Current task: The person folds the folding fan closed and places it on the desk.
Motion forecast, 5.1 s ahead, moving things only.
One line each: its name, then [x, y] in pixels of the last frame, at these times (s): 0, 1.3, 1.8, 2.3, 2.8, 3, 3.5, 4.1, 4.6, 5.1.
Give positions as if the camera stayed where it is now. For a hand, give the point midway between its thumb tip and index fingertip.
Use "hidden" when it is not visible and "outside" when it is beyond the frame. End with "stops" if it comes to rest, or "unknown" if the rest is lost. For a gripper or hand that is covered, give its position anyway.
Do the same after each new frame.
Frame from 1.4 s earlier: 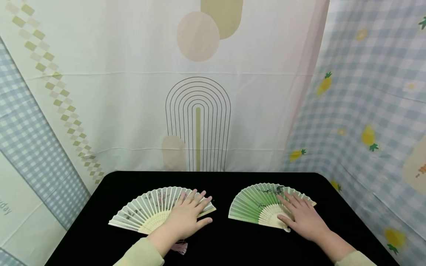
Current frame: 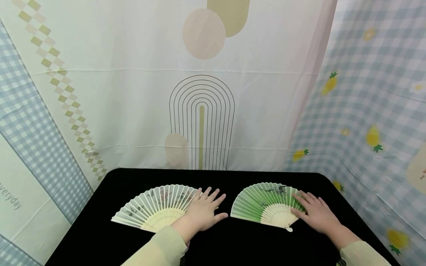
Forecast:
right hand: [293, 202] [307, 200] [306, 199] [306, 198] [306, 200] [305, 201] [310, 202] [312, 205] [313, 204] [315, 200]

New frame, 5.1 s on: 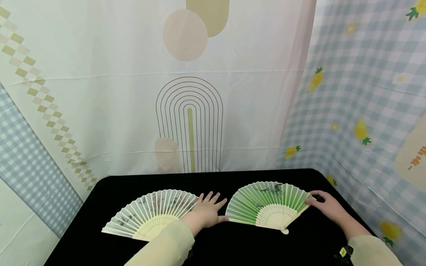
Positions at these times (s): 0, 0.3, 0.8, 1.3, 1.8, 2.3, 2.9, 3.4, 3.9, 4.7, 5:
green folding fan: [269, 204] [269, 205] [270, 205] [270, 207] [271, 206] [271, 204] [271, 200] [272, 199] [272, 195] [270, 190] [267, 187]
right hand: [309, 196] [309, 194] [311, 190] [308, 191] [308, 187] [310, 186] [313, 185] [316, 184] [318, 182] [317, 180] [314, 179]

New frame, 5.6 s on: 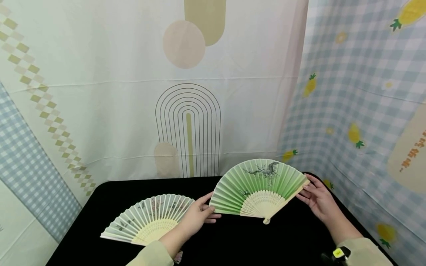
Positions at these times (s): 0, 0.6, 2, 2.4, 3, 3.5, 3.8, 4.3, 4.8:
green folding fan: [260, 189] [259, 193] [257, 186] [257, 185] [255, 189] [252, 191] [251, 192] [250, 195] [249, 195]
left hand: [216, 198] [216, 200] [211, 192] stops
right hand: [305, 180] [302, 180] [302, 177] [302, 177] [299, 178] [296, 178] [294, 178] [291, 179] [288, 178]

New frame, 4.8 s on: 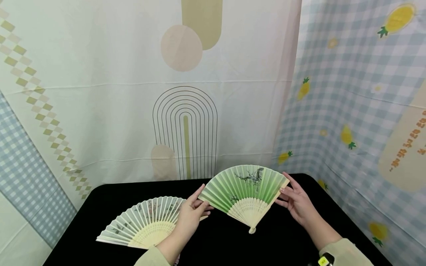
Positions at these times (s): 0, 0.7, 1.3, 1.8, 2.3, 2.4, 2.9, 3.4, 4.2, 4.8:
green folding fan: [246, 196] [244, 198] [243, 201] [243, 203] [243, 205] [243, 205] [242, 206] [242, 207] [240, 210] [239, 211]
right hand: [284, 179] [281, 180] [277, 181] [275, 183] [274, 184] [273, 184] [270, 185] [269, 186] [265, 187] [263, 187]

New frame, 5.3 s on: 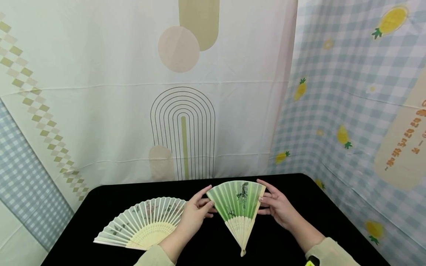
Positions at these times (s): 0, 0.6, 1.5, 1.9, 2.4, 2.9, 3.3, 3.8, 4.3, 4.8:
green folding fan: [238, 212] [237, 214] [236, 216] [235, 218] [234, 218] [233, 219] [232, 219] [233, 220] stops
right hand: [259, 187] [256, 189] [252, 191] [250, 191] [248, 191] [246, 191] [246, 192] [245, 193] [242, 195] [241, 196]

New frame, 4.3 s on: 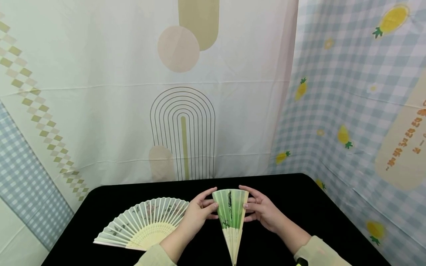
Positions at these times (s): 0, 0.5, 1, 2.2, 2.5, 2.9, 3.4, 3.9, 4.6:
green folding fan: [232, 222] [231, 223] [230, 224] [230, 227] [229, 227] [228, 224] [225, 219] [224, 217] [223, 215]
left hand: [220, 195] [220, 196] [221, 196] [224, 199] [223, 199] [221, 197] [216, 192] [213, 190] [213, 189]
right hand: [242, 195] [241, 196] [239, 196] [235, 198] [235, 198] [234, 197] [231, 205] [229, 212] [228, 215]

